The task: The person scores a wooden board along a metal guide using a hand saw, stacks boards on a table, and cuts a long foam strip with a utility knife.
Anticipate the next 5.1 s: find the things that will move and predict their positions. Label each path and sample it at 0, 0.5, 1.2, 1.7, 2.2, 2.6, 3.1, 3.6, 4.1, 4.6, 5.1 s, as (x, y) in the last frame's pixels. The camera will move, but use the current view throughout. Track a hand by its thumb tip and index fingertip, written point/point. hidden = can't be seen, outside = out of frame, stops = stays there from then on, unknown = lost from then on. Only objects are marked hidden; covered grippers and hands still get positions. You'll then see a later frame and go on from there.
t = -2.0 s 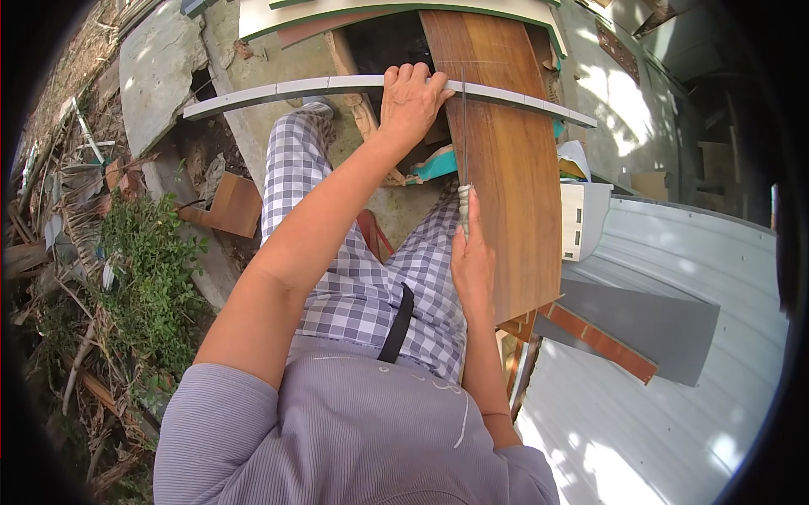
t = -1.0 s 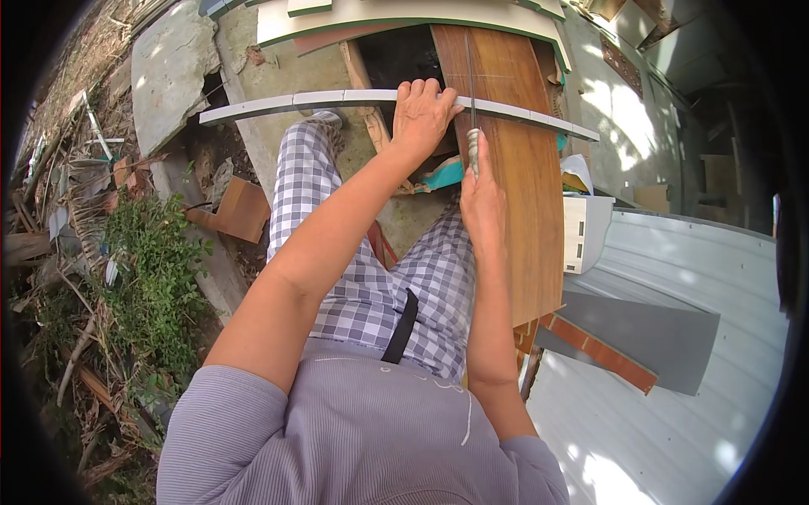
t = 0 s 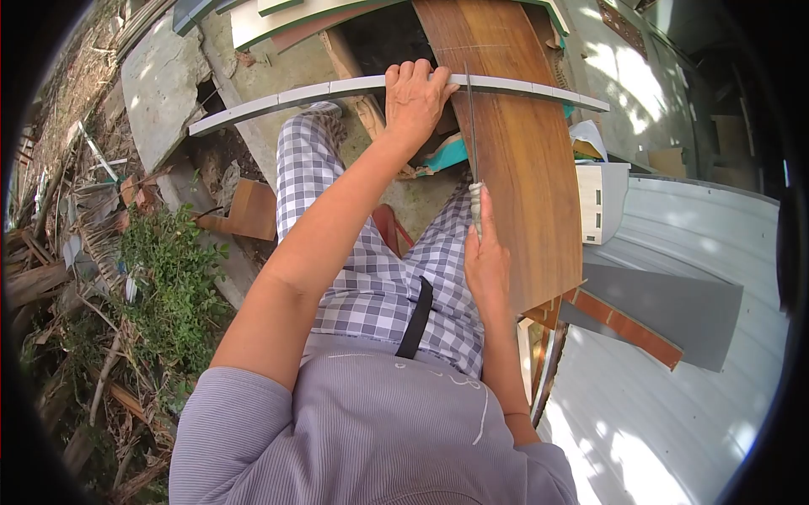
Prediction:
hand saw with wrapped handle: (474, 159) (477, 129) (480, 154) (477, 94) (473, 79) (488, 165) (480, 134) (477, 78) (477, 97) (480, 157) (478, 140)
long white strip with notches: (392, 83) (396, 86) (402, 86) (404, 86) (402, 84) (410, 86) (405, 87) stops
right hand: (472, 221)/(490, 179) (476, 196)/(488, 155) (477, 219)/(492, 181) (476, 160)/(488, 119) (471, 150)/(484, 110) (487, 225)/(504, 188) (478, 202)/(492, 161) (476, 150)/(488, 107) (477, 168)/(489, 125) (479, 220)/(497, 179) (477, 204)/(494, 163)

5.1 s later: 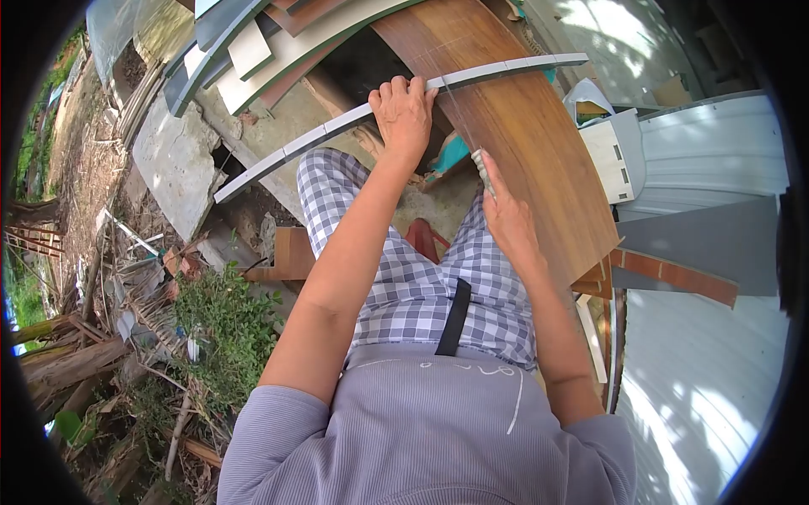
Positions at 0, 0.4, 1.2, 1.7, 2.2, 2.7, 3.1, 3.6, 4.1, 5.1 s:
hand saw with wrapped handle: (466, 133) (446, 86) (446, 82) (456, 104) (474, 158) (463, 126) (444, 85) (469, 140) (472, 149) (438, 75)
right hand: (486, 192)/(488, 148) (468, 150)/(468, 106) (466, 146)/(466, 103) (477, 169)/(476, 125) (493, 215)/(496, 173) (484, 190)/(484, 145) (467, 147)/(466, 102) (488, 197)/(489, 154) (489, 207)/(491, 164) (461, 134)/(459, 91)

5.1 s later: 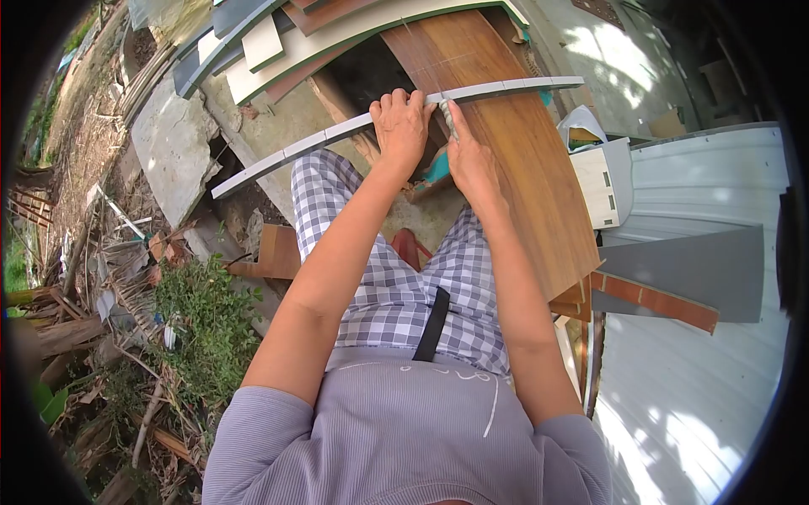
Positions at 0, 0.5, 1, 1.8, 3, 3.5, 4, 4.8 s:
hand saw with wrapped handle: (439, 88) (447, 110) (464, 170) (459, 145) (465, 167) (455, 136) (432, 84) (453, 131)
right hand: (454, 147)/(457, 106) (464, 174)/(468, 132) (477, 230)/(483, 188) (473, 209)/(479, 165) (479, 227)/(484, 186) (471, 199)/(475, 156) (449, 145)/(453, 104) (465, 194)/(470, 152)

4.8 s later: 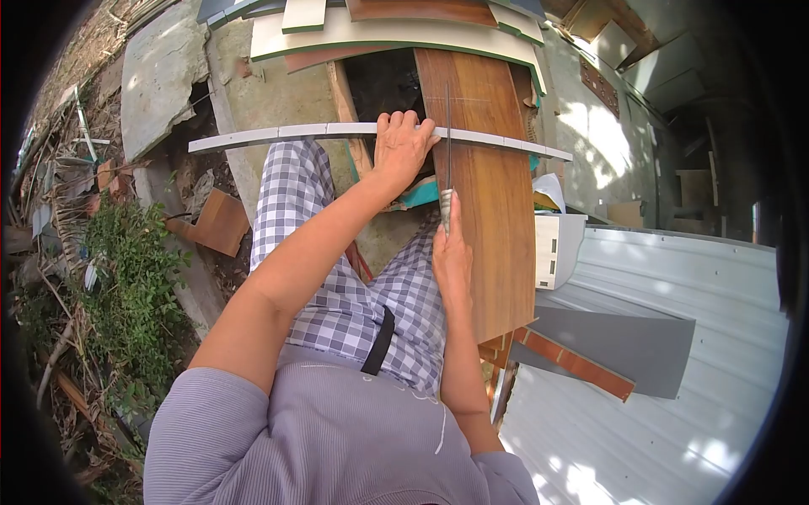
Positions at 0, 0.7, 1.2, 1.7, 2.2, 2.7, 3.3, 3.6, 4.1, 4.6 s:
hand saw with wrapped handle: (449, 168) (448, 191) (443, 123) (507, 201) (487, 192) (488, 143) (489, 156) (487, 175) (489, 136) (487, 166)
left hand: (435, 137)/(426, 130) (434, 137)/(425, 131) (426, 135)/(419, 129) (465, 136)/(455, 124) (478, 135)/(468, 136) stops
right hand: (439, 228)/(458, 192) (439, 249)/(457, 213) (445, 184)/(461, 148) (495, 258)/(511, 231) (476, 246)/(490, 221) (480, 198)/(495, 172) (479, 211)/(495, 184) (477, 229)/(492, 201) (481, 192)/(496, 163) (479, 223)/(496, 195)

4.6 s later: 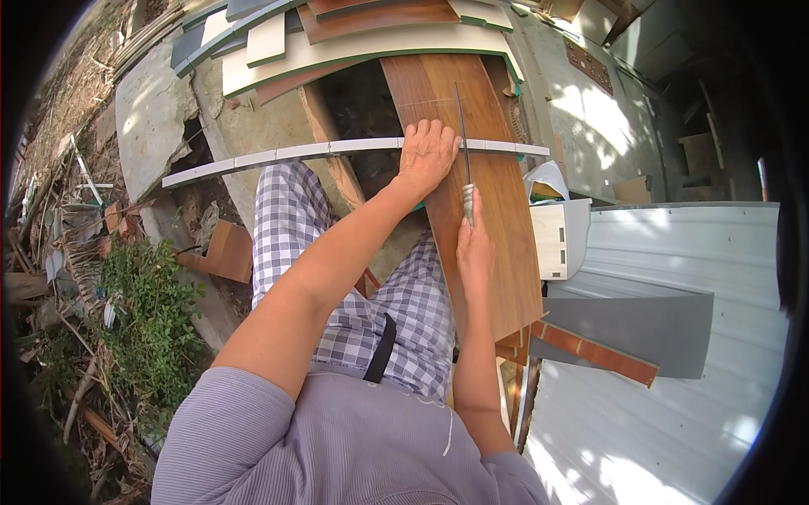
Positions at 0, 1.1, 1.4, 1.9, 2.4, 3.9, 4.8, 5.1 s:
hand saw with wrapped handle: (466, 164) (468, 212) (464, 140) (467, 202) (467, 204) (465, 212) (463, 140) (501, 179)
right hand: (467, 223)/(480, 192) (462, 267)/(479, 236) (463, 203)/(476, 173) (461, 259)/(477, 229) (461, 259)/(476, 229) (460, 264)/(477, 233) (460, 201)/(475, 169) (489, 235)/(507, 207)

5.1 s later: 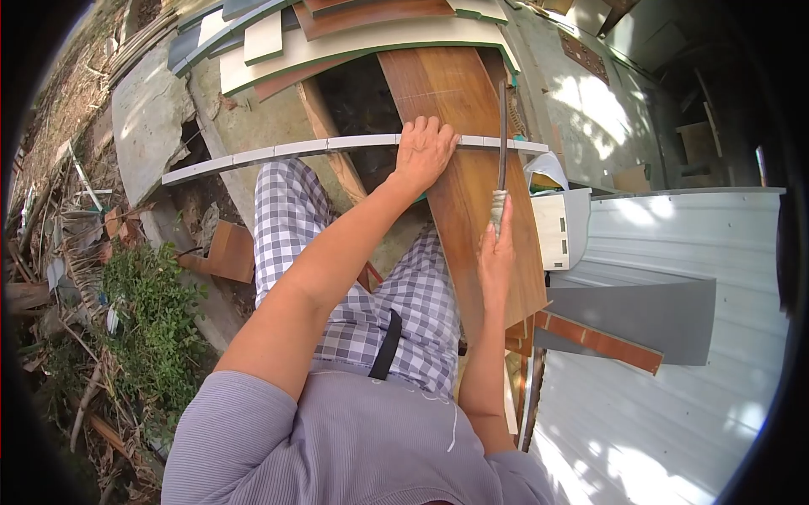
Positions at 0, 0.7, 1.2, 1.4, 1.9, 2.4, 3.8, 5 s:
hand saw with wrapped handle: (502, 169) (487, 199) (486, 160) (485, 137) (483, 158) (480, 215) (479, 217) (479, 210)
left hand: (455, 141)/(444, 141) (471, 147)/(463, 137) (471, 148)/(464, 141) stops
right hand: (491, 225)/(508, 197) (481, 257)/(495, 229) (482, 214)/(495, 184) (481, 190)/(493, 161) (476, 215)/(490, 185) (471, 263)/(486, 233) stops

